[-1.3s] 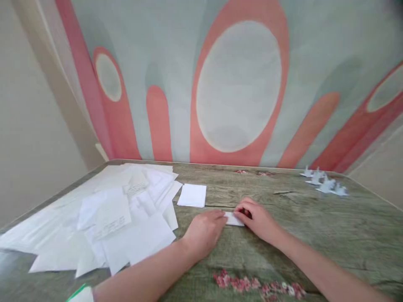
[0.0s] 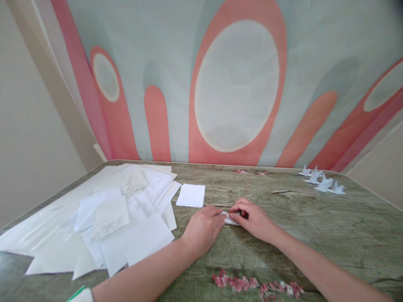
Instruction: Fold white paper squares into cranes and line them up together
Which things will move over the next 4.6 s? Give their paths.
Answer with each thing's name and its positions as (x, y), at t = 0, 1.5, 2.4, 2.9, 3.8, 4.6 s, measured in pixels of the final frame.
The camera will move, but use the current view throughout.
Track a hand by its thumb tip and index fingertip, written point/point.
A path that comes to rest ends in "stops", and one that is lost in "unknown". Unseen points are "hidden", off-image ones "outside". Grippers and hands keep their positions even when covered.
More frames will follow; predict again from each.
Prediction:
left hand: (224, 222)/(228, 219) (221, 219)/(226, 214) (221, 219)/(226, 212) (221, 218)/(226, 212) (225, 229)/(229, 222) (230, 235)/(227, 223)
right hand: (231, 215)/(230, 216) (232, 222)/(233, 215) (232, 221)/(233, 215) (232, 228)/(227, 214) stops

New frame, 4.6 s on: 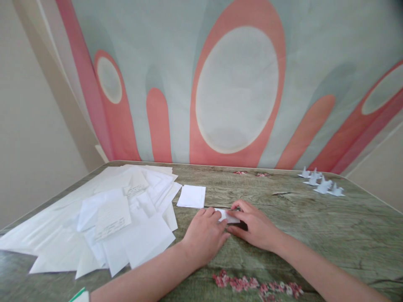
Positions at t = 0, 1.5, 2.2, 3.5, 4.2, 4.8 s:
left hand: (230, 235)/(227, 224) (231, 233)/(223, 221) (231, 237)/(225, 219) (223, 230)/(216, 223) (217, 221)/(217, 205) (221, 218)/(221, 217)
right hand: (231, 229)/(226, 217) (235, 225)/(223, 219) (243, 224)/(239, 226) (240, 217)/(232, 217) (231, 218)/(234, 215) (231, 218)/(231, 224)

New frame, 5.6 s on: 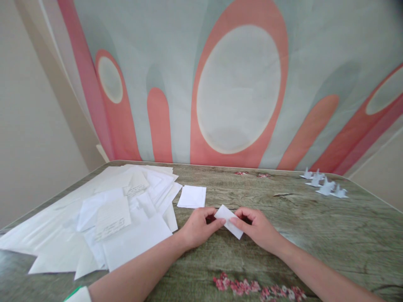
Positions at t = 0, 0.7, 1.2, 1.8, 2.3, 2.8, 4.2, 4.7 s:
folded white paper: (229, 221) (230, 220) (229, 218) (227, 211) (230, 221) (231, 213) (228, 218) (226, 218)
left hand: (223, 221)/(218, 226) (224, 220)/(220, 226) (227, 225)/(226, 227) (221, 211)/(219, 221) (223, 215)/(222, 229) (224, 219)/(220, 200) (225, 224)/(225, 207) (226, 224)/(226, 207)
right hand: (232, 220)/(235, 226) (229, 230)/(240, 239) (228, 229)/(240, 239) (230, 224)/(235, 234) (232, 220)/(235, 229) (235, 213)/(233, 223) (238, 214)/(237, 210) (234, 219)/(237, 228)

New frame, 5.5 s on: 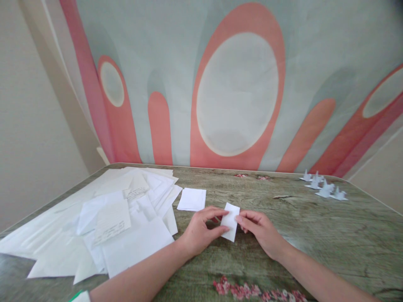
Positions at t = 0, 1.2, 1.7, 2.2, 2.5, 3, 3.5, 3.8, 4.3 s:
folded white paper: (230, 221) (238, 209) (240, 215) (240, 220) (241, 220) (242, 221) (242, 221) (243, 224) (241, 218)
left hand: (228, 230)/(231, 215) (236, 215)/(240, 205) (235, 214)/(238, 206) (234, 213)/(239, 210) (233, 214)/(240, 212) (235, 217)/(240, 211) (234, 217)/(242, 213) (237, 221)/(244, 213) (239, 222)/(240, 208)
right hand: (236, 218)/(242, 230) (241, 211)/(239, 213) (245, 217)/(243, 211) (244, 225)/(241, 215) (244, 225)/(240, 220) (244, 223)/(242, 220) (246, 225)/(242, 219) stops

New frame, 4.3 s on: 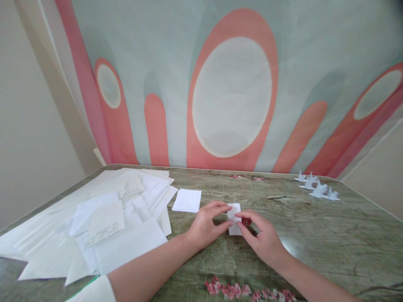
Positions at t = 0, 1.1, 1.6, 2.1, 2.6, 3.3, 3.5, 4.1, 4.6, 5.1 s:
folded white paper: (234, 219) (236, 224) (238, 218) (240, 217) (239, 217) (236, 217) (236, 220) (240, 231) (239, 233) (236, 230)
left hand: (232, 223)/(234, 209) (236, 227)/(238, 221) (237, 230)/(233, 220) (237, 229)/(238, 220) (236, 222)/(235, 219) (237, 224)/(235, 211) (236, 225)/(236, 207) (239, 229)/(243, 220) (239, 224)/(239, 223) (234, 219)/(235, 219)
right hand: (241, 224)/(236, 219) (242, 224)/(239, 220) (244, 220)/(243, 219) (246, 219)/(246, 217) (245, 222)/(241, 218) (243, 223)/(239, 217) (242, 224)/(238, 220) (242, 224)/(240, 220) (241, 224)/(241, 215) (239, 224)/(238, 223)

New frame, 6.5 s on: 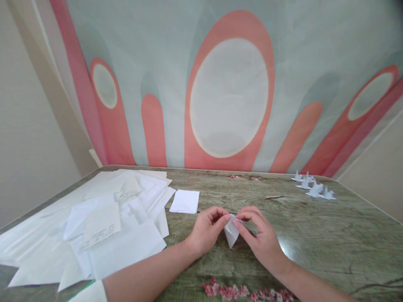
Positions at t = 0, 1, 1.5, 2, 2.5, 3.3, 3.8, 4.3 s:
folded white paper: (232, 231) (236, 228) (241, 223) (239, 224) (238, 225) (234, 228) (234, 224) (231, 230)
left hand: (231, 218)/(229, 221) (235, 227)/(237, 220) (233, 224)/(233, 223) stops
right hand: (239, 223)/(238, 222) (243, 218)/(243, 221) (251, 221)/(251, 221) (249, 221)/(249, 220) (248, 221)/(248, 222) (239, 224)/(241, 214) (236, 224)/(237, 230) (236, 226)/(241, 239)

